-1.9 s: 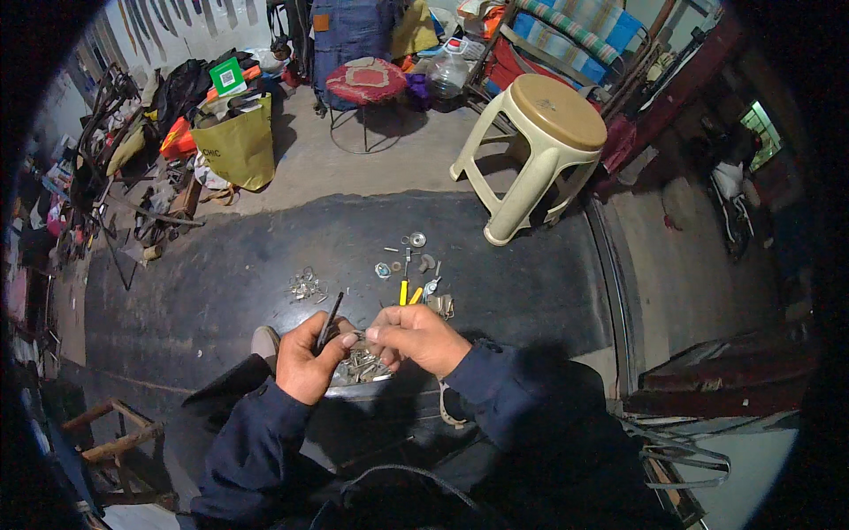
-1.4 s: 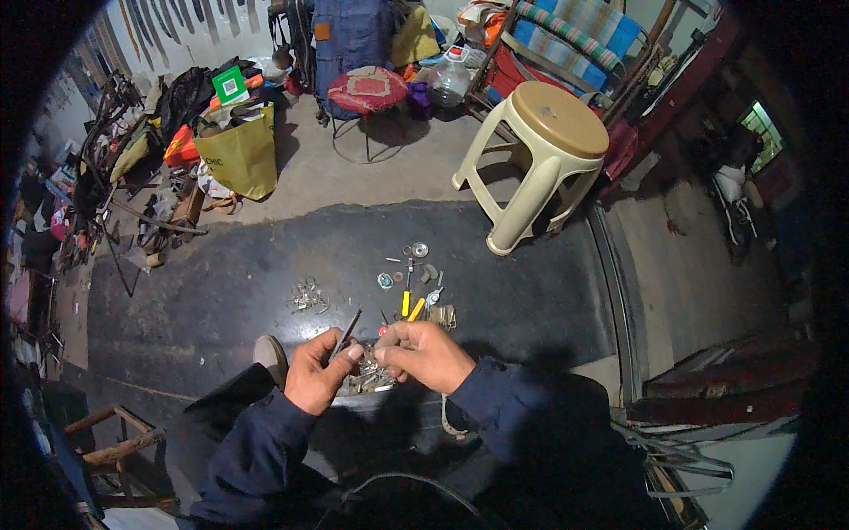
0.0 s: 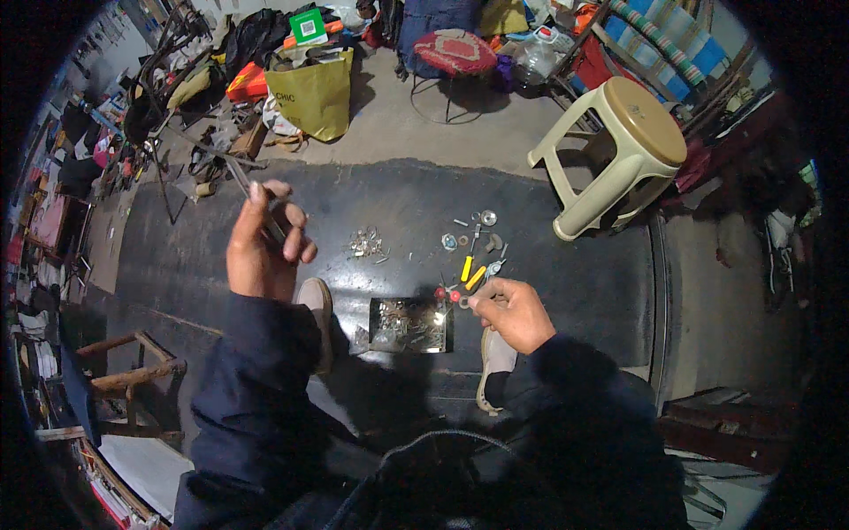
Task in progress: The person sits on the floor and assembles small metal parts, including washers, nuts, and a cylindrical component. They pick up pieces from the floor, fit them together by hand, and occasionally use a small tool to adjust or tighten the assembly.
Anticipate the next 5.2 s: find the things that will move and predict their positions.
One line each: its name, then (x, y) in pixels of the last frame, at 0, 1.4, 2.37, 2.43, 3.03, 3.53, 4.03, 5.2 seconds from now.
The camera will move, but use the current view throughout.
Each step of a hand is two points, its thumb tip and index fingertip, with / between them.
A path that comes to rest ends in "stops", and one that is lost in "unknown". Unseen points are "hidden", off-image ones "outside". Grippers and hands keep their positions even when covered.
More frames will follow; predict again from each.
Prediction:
dark metal tweezers: (252, 192) (244, 124) (243, 138) (238, 138) (208, 154) hidden hidden hidden
small metal washer: (464, 302) (466, 334) hidden hidden hidden hidden hidden (444, 207)
left hand: (251, 185)/(284, 188) (256, 138)/(274, 149) (280, 155)/(278, 154) (276, 152)/(274, 153) (242, 156)/(252, 160) (209, 174)/(227, 165) (202, 185)/(218, 183) (238, 200)/(246, 207)
right hand: (473, 302)/(475, 306) (468, 334)/(478, 335) (478, 313)/(491, 316) (477, 309)/(491, 318) (504, 292)/(505, 279) (484, 230)/(488, 225) (480, 228)/(484, 228) (449, 204)/(450, 204)

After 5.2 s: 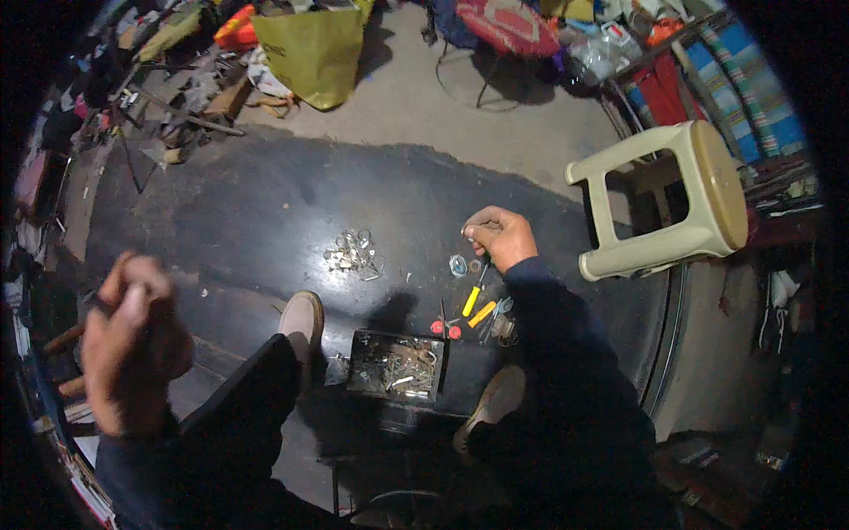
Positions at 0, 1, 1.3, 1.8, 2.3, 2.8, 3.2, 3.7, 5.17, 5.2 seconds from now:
dark metal tweezers: hidden (385, 447) (401, 446) (402, 448) (389, 434) (400, 427) (404, 432) (414, 427) (403, 424) (404, 426)
small metal washer: (464, 233) (438, 463) (455, 470) (441, 464) (421, 439) (422, 431) (421, 433) (424, 439) (431, 431) (432, 432)
left hand: (137, 293)/(160, 287) (426, 481)/(425, 463) (443, 479)/(440, 456) (438, 475)/(428, 465) (418, 455)/(411, 446) (412, 447)/(400, 446) (412, 450)/(398, 450) (411, 448)/(399, 447) (421, 446)/(414, 435) (422, 447)/(417, 436)
right hand: (471, 231)/(472, 230) (454, 464)/(446, 450) (480, 478)/(476, 480) (465, 463)/(457, 458) (427, 461)/(419, 442) (426, 448)/(425, 426) (430, 450)/(426, 425) (428, 458)/(432, 433) (432, 443)/(427, 419) (434, 442)/(428, 418)

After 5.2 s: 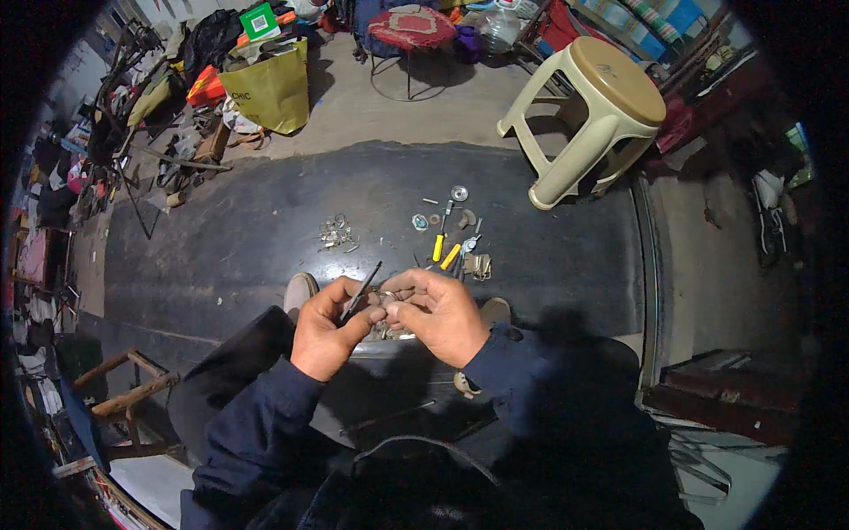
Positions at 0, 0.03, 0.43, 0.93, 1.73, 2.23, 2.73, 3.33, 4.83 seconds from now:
dark metal tweezers: (361, 291) (361, 291) (361, 289) (366, 288) (377, 303) (391, 289) (395, 284) (389, 279) (294, 278)
left hand: (380, 311)/(373, 303) (380, 310)/(374, 300) (377, 309)/(372, 307) (376, 309)/(376, 310) (386, 323)/(378, 318) (394, 328)/(385, 322) (396, 330)/(389, 323) (383, 313)/(362, 305) unknown
right hand: (389, 309)/(382, 292) (390, 308)/(383, 291) (389, 306)/(383, 298) (388, 304)/(389, 307) (377, 311)/(380, 306) (396, 287)/(397, 288) (395, 290)/(392, 284) (378, 301)/(380, 311) (298, 309)/(306, 295)

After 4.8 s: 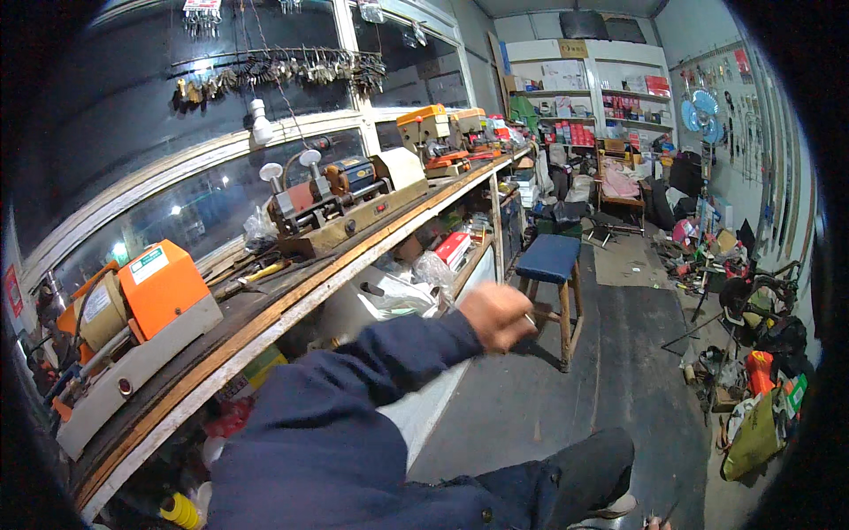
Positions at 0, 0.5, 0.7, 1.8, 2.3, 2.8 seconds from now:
dark metal tweezers: (667, 514) (665, 522) (662, 527) outside outside (723, 484)
left hand: (529, 330)/(523, 314) (253, 180)/(239, 182) (249, 217)/(238, 219) (697, 333)/(703, 316) outside (722, 489)/(710, 505)
right hand: (653, 519)/(650, 520) (655, 524)/(652, 527) outside outside/(664, 529) outside outside

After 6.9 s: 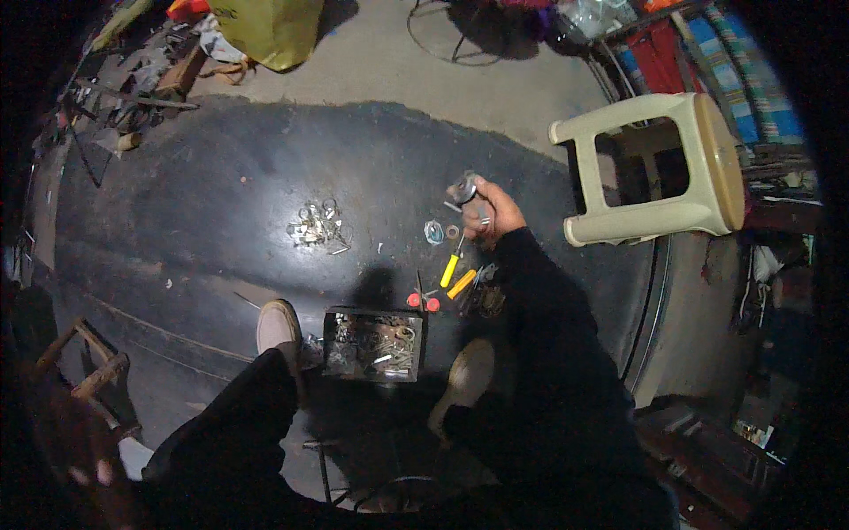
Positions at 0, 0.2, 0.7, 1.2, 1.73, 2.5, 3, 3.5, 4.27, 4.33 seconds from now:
dark metal tweezers: hidden hidden (399, 489) (339, 348) (421, 389) (400, 377) (409, 378) (402, 396) stops
round silver metal cap: (463, 188) (436, 194) (439, 488) (397, 385) (455, 410) (453, 405) (453, 406) (454, 425) stops
short square metal spindle: (484, 221) (462, 245) (469, 326) (472, 426) (504, 416) (487, 435) (487, 443) (482, 436) stops
right hand: (476, 182)/(453, 193) (466, 183)/(413, 202) (475, 499)/(440, 467) (478, 437)/(454, 376) (510, 428)/(517, 383) (479, 442)/(489, 431) (481, 449)/(489, 441) (488, 443)/(488, 432) (481, 445)/(484, 430) (480, 443)/(483, 428)

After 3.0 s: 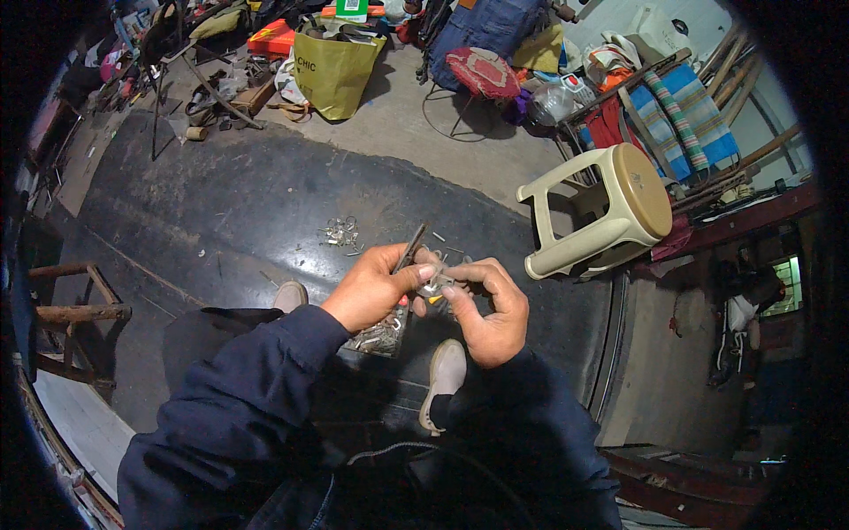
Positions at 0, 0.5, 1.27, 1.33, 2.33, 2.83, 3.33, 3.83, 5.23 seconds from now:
left hand: (430, 269)/(434, 274) (433, 263)/(437, 263) (428, 267)/(436, 262) (427, 267)/(436, 262) (427, 272)/(433, 256) (427, 268)/(430, 260) (428, 268)/(438, 260) (425, 266)/(429, 270) (423, 272)/(427, 282)
right hand: (449, 291)/(453, 275) (453, 286)/(453, 274) (449, 291)/(450, 273) (449, 291)/(450, 272) (454, 281)/(455, 267) (453, 279)/(451, 269) (457, 277)/(452, 267) stops

